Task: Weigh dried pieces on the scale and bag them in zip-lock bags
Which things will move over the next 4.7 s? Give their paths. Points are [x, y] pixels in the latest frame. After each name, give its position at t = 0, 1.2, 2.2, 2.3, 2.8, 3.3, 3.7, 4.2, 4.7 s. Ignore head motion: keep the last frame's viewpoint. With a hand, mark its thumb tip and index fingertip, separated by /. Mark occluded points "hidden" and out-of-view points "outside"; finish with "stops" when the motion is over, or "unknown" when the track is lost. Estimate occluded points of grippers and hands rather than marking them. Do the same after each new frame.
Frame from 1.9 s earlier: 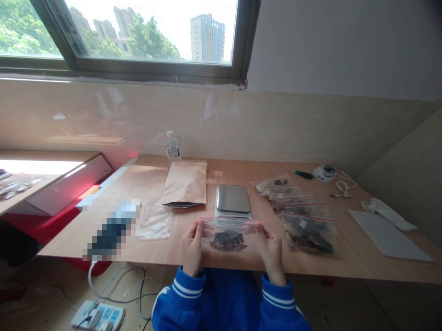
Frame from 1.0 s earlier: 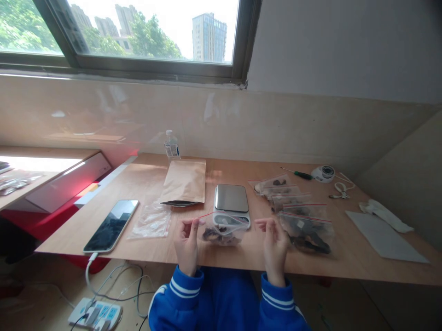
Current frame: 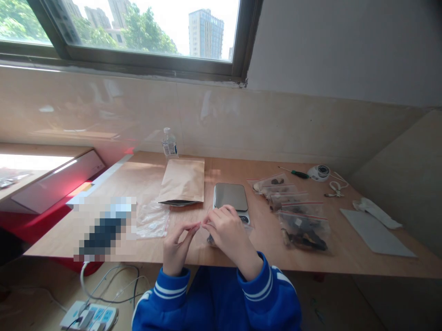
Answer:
clear zip-lock bag of dried pieces: [209, 236] [212, 233] [217, 232] [216, 233] [215, 234] [216, 239] [213, 237] [263, 236] [297, 240]
left hand: [197, 229]/[199, 225] [197, 229]/[198, 225] [197, 229]/[199, 230] [198, 229]/[200, 230] [199, 229]/[199, 227] [200, 230]/[200, 228] [191, 226]/[196, 230] [213, 223]/[227, 230] [218, 227]/[225, 232]
right hand: [205, 222]/[206, 226] [207, 223]/[212, 228] [229, 219]/[222, 229] [232, 220]/[224, 230] [221, 223]/[219, 229] [228, 223]/[223, 230] [233, 223]/[225, 227] [288, 223]/[280, 228] [301, 234]/[305, 222]

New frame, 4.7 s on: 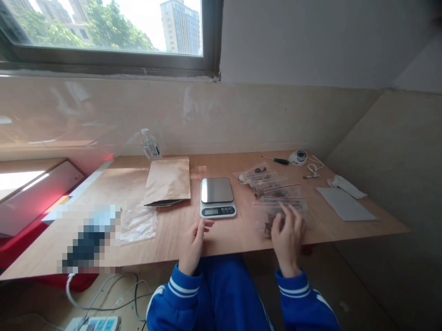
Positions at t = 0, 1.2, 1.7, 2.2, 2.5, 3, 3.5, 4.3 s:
clear zip-lock bag of dried pieces: [276, 221] [280, 210] stops
brown kraft paper pouch: [168, 181] [174, 177] [179, 186] [179, 186] [179, 185] [178, 180] stops
handful of dried pieces: hidden hidden hidden hidden [173, 208] [213, 187] [215, 192] [212, 188]
left hand: [203, 221]/[212, 225] [157, 181]/[160, 177] [164, 197]/[171, 192] [165, 199]/[169, 194] [167, 196]/[172, 192] [163, 189]/[168, 185] stops
right hand: [280, 215]/[282, 204] [169, 207]/[163, 202] unknown

